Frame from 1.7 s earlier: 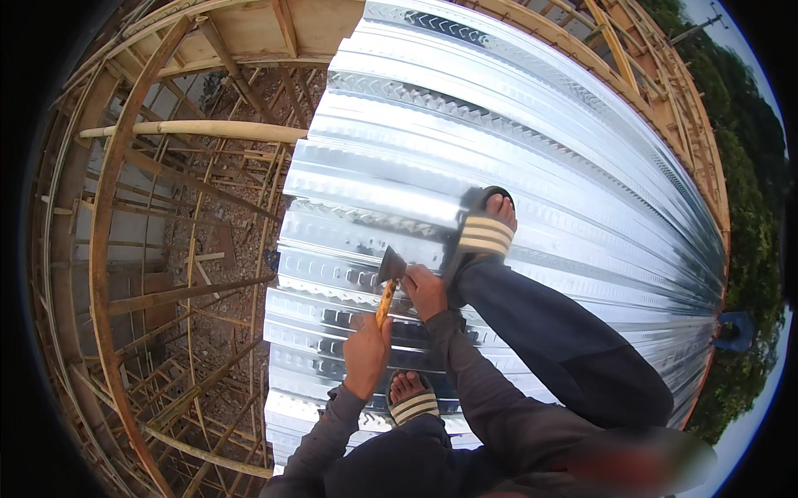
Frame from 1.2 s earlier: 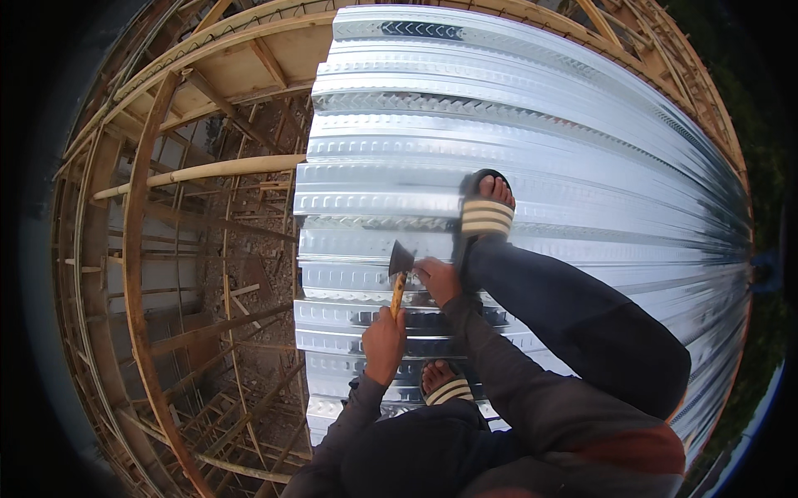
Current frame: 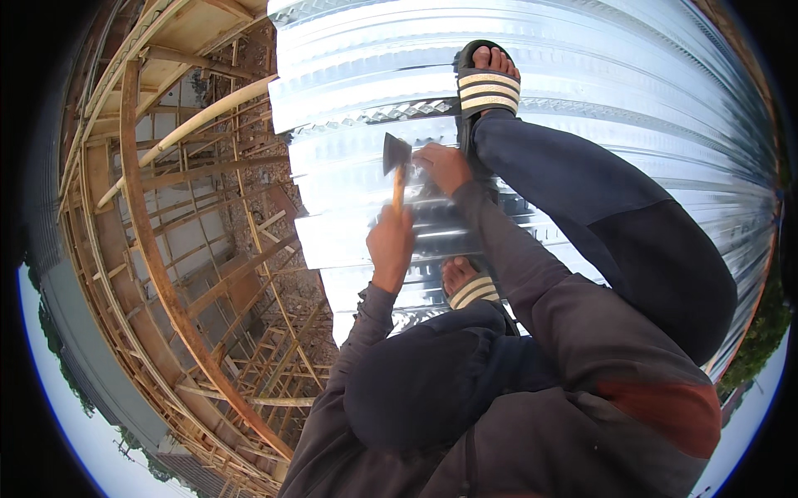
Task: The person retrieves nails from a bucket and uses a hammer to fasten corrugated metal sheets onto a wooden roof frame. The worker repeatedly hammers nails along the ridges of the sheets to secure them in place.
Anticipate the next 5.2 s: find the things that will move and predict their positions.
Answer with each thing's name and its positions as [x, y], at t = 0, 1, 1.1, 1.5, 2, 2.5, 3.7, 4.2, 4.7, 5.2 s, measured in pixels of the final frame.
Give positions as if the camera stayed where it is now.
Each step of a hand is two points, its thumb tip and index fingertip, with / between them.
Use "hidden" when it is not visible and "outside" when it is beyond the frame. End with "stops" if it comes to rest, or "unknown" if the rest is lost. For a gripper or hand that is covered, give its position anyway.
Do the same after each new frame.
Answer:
hatchet with wooden handle: [398, 177] [387, 188] [394, 182] [391, 176] [388, 195] [378, 206] [395, 166] [386, 168] [393, 172] [375, 168]
small steel nail: [415, 158] [412, 159] [410, 161] [411, 160] [418, 156] [428, 156] [443, 151] stops
left hand: [408, 204]/[395, 213] [407, 211]/[398, 219] [408, 212]/[398, 220] [409, 207]/[398, 216] [406, 222]/[399, 234] [397, 232]/[393, 245] [381, 187]/[367, 183] [374, 183]/[357, 179] [376, 194]/[362, 184] [366, 188]/[352, 181]
right hand: [414, 162]/[413, 158] [414, 161]/[413, 158] [414, 162]/[414, 158] [412, 162]/[414, 157] [413, 159]/[422, 157] [423, 151]/[433, 150] [442, 153]/[450, 150] stops

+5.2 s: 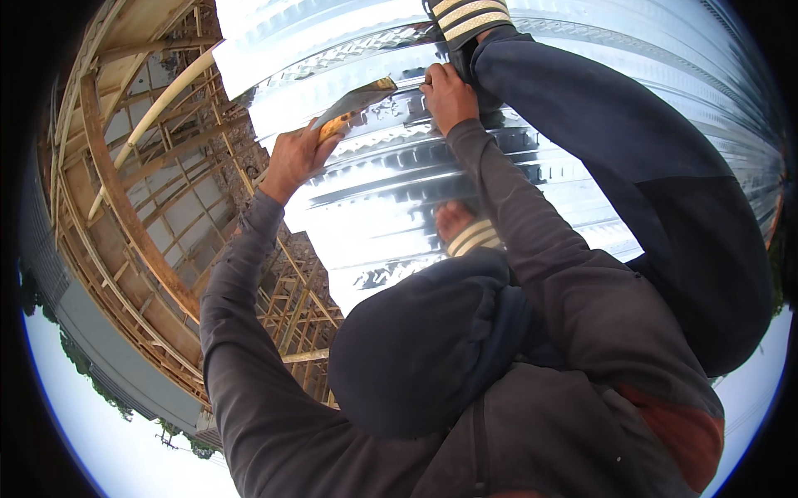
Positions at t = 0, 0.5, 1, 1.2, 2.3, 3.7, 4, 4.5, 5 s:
hatchet with wooden handle: [345, 115] [357, 116] [366, 105] [365, 111] [332, 166] [325, 172] [327, 170] stops
small steel nail: [421, 85] [421, 85] [427, 85] hidden hidden [399, 95] [395, 94] [391, 96] [387, 98]
left hand: [338, 139]/[323, 133] [338, 144]/[321, 140] [348, 136]/[328, 137] [347, 142]/[329, 140] [348, 180]/[365, 194] [340, 181]/[363, 192] [341, 177]/[364, 190] stops
right hand: [420, 87]/[428, 79] [420, 88]/[428, 80] [424, 90]/[431, 84] [423, 112]/[424, 107] [430, 133]/[431, 126] [402, 95]/[404, 88] [397, 94]/[399, 86] [395, 102]/[394, 93] [388, 101]/[382, 93]

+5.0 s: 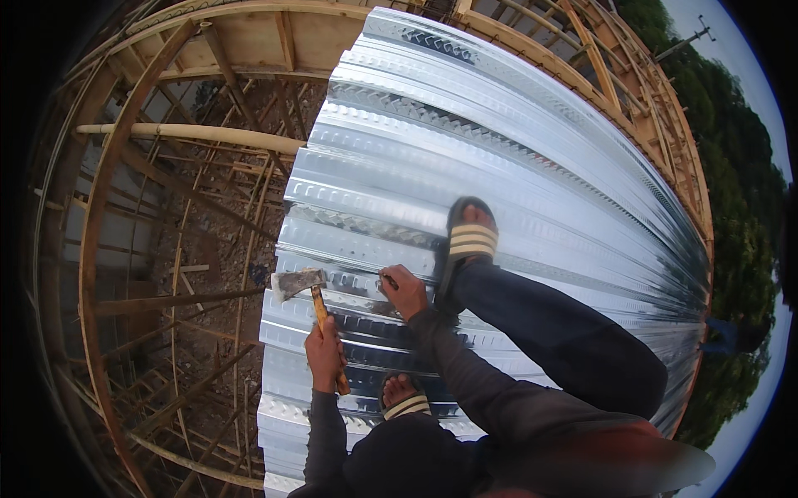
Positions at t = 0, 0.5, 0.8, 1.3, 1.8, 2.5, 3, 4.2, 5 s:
hatchet with wooden handle: [318, 304] [318, 301] [321, 302] [325, 301] [319, 302] [297, 312] [255, 336] [278, 280] [462, 14]
left hand: [329, 317]/[337, 336] [330, 315]/[338, 334] [332, 316]/[340, 333] [338, 318]/[345, 334] [339, 317]/[339, 318] [320, 316]/[325, 326] [318, 315]/[319, 329] [301, 292]/[298, 306] [456, 22]/[447, 19]
right hand: [385, 280]/[384, 272] [394, 280]/[393, 274] [395, 278]/[395, 273] [364, 182]/[363, 178] [289, 170]/[288, 163] [414, 127]/[411, 125] [506, 80]/[506, 83] [484, 25]/[482, 33] [473, 44]/[472, 53]

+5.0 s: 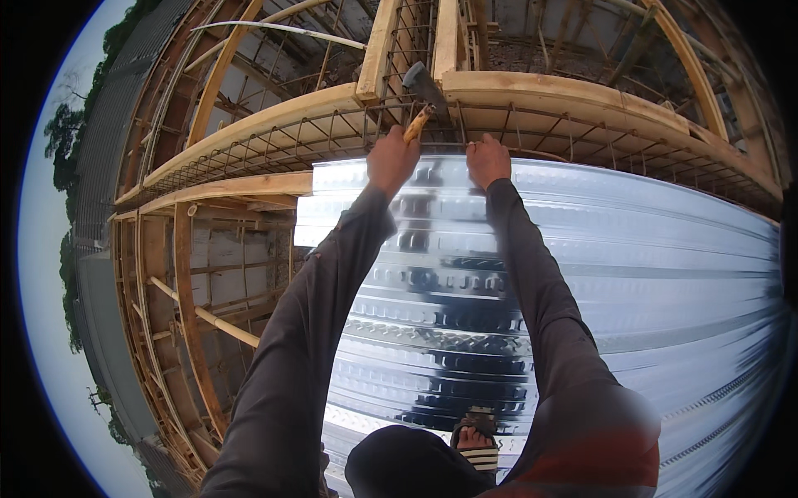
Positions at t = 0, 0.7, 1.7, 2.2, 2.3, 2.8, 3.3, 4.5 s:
hatchet with wooden handle: [423, 115] [432, 87] hidden hidden hidden hidden [378, 309] [407, 284]
small steel nail: hidden hidden [482, 136] [473, 157] [473, 164] hidden hidden [440, 270]
corrugated metal sheet: [574, 243] [565, 249] [548, 285] [559, 235] [553, 234] [548, 253] stops
left hand: [418, 142]/[404, 141] [481, 69]/[468, 64] unknown
right hand: [471, 145]/[478, 155] [464, 156]/[468, 165] [471, 135]/[475, 162] [468, 158]/[471, 159] [463, 170]/[466, 165] [435, 235]/[441, 217] [439, 223]/[442, 209] [440, 273]/[440, 264]

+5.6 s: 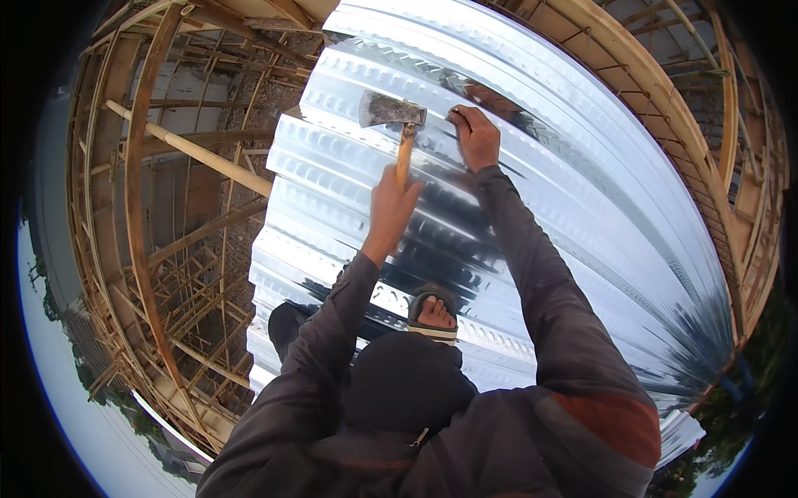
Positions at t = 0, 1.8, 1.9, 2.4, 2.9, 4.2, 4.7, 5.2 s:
hatchet with wooden handle: [407, 137] [415, 147] [416, 146] [407, 142] [392, 141] [359, 129] stops
left hand: [420, 180]/[404, 180] [424, 190]/[415, 186] [425, 189]/[416, 185] [415, 183]/[409, 180] [406, 176]/[399, 170] [370, 157]/[355, 159] [368, 154]/[355, 156] [371, 159]/[358, 162]
right hand: [453, 114]/[455, 108] [462, 119]/[461, 115] [463, 118]/[461, 115] [453, 120]/[454, 113] [436, 119]/[437, 115] [446, 115]/[446, 111] [498, 209]/[503, 201] [503, 191]/[504, 186]

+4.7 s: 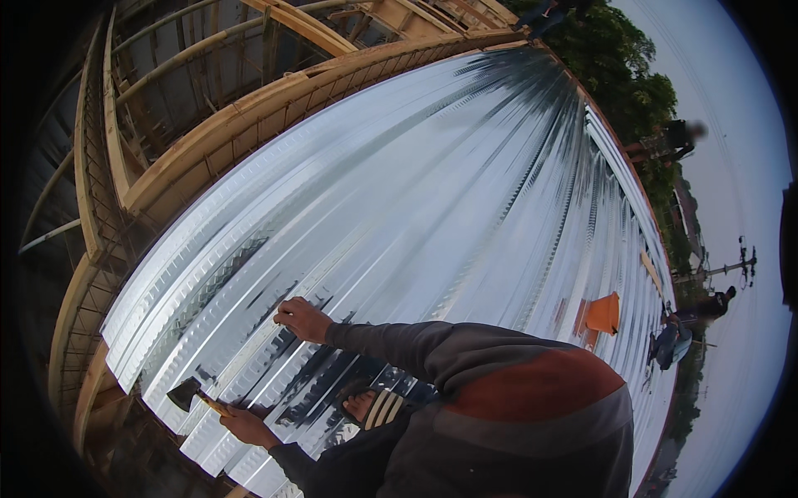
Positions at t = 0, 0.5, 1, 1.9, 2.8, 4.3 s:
hatchet with wooden handle: [206, 401] [209, 402] [208, 393] [203, 346] [196, 346] [206, 359]
left hand: [227, 406]/[228, 415] [230, 406]/[233, 415] [234, 401]/[240, 411] [230, 365]/[229, 371] [223, 361]/[221, 371] [234, 371]/[234, 379]
right hand: [285, 325]/[277, 320] [269, 318]/[267, 314] [220, 331]/[218, 329] [216, 329]/[210, 327] stops

